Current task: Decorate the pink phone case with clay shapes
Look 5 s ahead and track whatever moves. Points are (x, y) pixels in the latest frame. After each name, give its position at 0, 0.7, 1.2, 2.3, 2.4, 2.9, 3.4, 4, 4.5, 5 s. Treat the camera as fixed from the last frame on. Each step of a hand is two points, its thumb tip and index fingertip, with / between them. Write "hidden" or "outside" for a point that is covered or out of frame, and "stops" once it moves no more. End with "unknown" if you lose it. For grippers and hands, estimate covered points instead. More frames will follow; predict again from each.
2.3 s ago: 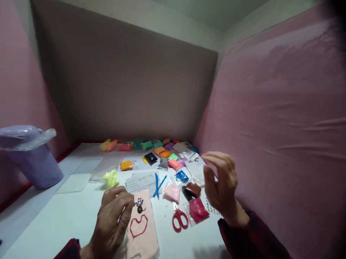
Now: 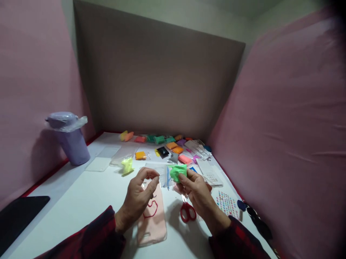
bright green clay in clear plastic bag: (178, 173) (177, 180) (177, 182) (180, 177) (181, 177) (176, 178) (173, 182) stops
left hand: (158, 178)/(160, 180) (161, 186)/(163, 188) (160, 187)/(164, 192) (147, 178)/(148, 181) (144, 175)/(147, 177) (156, 177)/(159, 180) (157, 184)/(160, 187) (160, 186)/(161, 192) stops
right hand: (179, 174)/(176, 177) (178, 182)/(174, 183) (177, 185)/(173, 184) (182, 177)/(181, 175) (182, 178)/(181, 175) (178, 182)/(176, 178) (176, 186)/(173, 183) stops

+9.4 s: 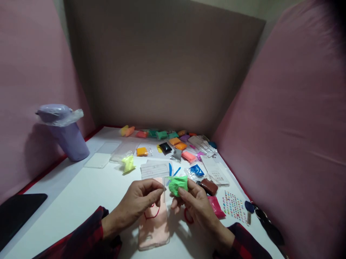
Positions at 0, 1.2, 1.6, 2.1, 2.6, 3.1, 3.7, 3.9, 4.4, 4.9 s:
bright green clay in clear plastic bag: (178, 185) (176, 187) (172, 175) (169, 175) (176, 172) (173, 176) (186, 180) (178, 175) (175, 176) (173, 174)
left hand: (165, 190)/(164, 195) (166, 188)/(160, 197) (174, 183)/(170, 194) (177, 192)/(179, 199) (173, 191)/(175, 201) (177, 198)/(179, 208) (179, 192)/(177, 202) (181, 192)/(176, 205) (175, 197)/(171, 208) (170, 191)/(165, 201)
right hand: (178, 188)/(174, 188) (176, 189)/(173, 187) (178, 197)/(173, 192) (181, 198)/(175, 197) (187, 193)/(182, 199) (183, 196)/(180, 202) (185, 193)/(182, 198) (185, 195)/(179, 197) (178, 201)/(177, 205) (188, 193)/(185, 199)

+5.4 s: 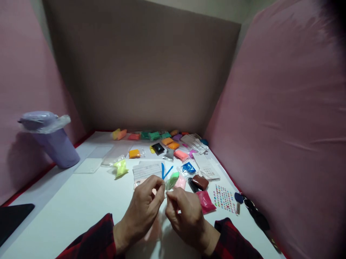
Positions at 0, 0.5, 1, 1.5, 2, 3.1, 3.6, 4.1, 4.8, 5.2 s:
bright green clay in clear plastic bag: (173, 180) (169, 184) (168, 187) (168, 190) (169, 190) (168, 193) (168, 195) (169, 193) (168, 195) (169, 197)
left hand: (164, 185)/(164, 192) (159, 183)/(153, 186) (158, 186)/(160, 185) (156, 189)/(164, 182) (158, 191)/(163, 182) (158, 193)/(160, 186) (156, 196)/(163, 187) (157, 187)/(161, 182) (160, 189)/(160, 188) (162, 192)/(160, 184)
right hand: (172, 199)/(167, 200) (173, 179)/(173, 185) (172, 182)/(174, 187) (170, 186)/(172, 191) (169, 187)/(170, 192) (169, 189)/(171, 194) (168, 191)/(171, 196) (169, 189)/(172, 195) (166, 195)/(168, 198) (167, 194)/(165, 191)

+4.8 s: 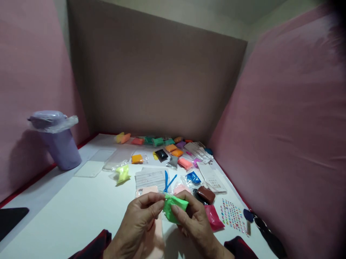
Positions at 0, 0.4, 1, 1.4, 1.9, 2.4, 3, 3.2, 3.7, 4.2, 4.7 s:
bright green clay in clear plastic bag: (175, 207) (175, 210) (177, 212) (177, 213) (178, 213) (177, 214) (175, 211) stops
left hand: (167, 200)/(166, 198) (169, 203)/(166, 193) (169, 206)/(170, 193) (169, 207)/(170, 197) (168, 211)/(172, 194) (169, 204)/(169, 204) (166, 205)/(167, 197) (168, 205)/(169, 198) stops
right hand: (172, 207)/(174, 211) (173, 206)/(171, 202) (175, 208)/(170, 198) (175, 207)/(170, 198) (175, 207)/(171, 201) (174, 210)/(169, 202) (174, 207)/(172, 203) (175, 206)/(172, 202) (177, 206)/(174, 202) (177, 204)/(174, 200) (176, 207)/(172, 203)

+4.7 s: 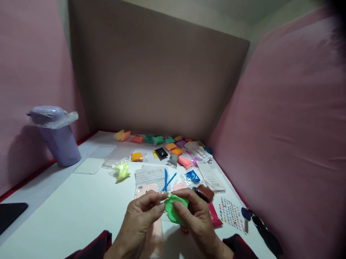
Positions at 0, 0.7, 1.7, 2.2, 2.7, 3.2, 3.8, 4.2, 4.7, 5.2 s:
bright green clay in clear plastic bag: (176, 209) (178, 207) (180, 207) (179, 211) (178, 214) (177, 217) stops
left hand: (169, 204)/(169, 197) (168, 202)/(167, 193) (165, 198)/(171, 196) (170, 203)/(164, 205) (167, 202)/(170, 204) (173, 205)/(168, 209) stops
right hand: (176, 204)/(172, 200) (177, 198)/(174, 196) (178, 198)/(175, 197) (176, 201)/(173, 200) (175, 205)/(170, 202) (175, 210)/(170, 205) stops

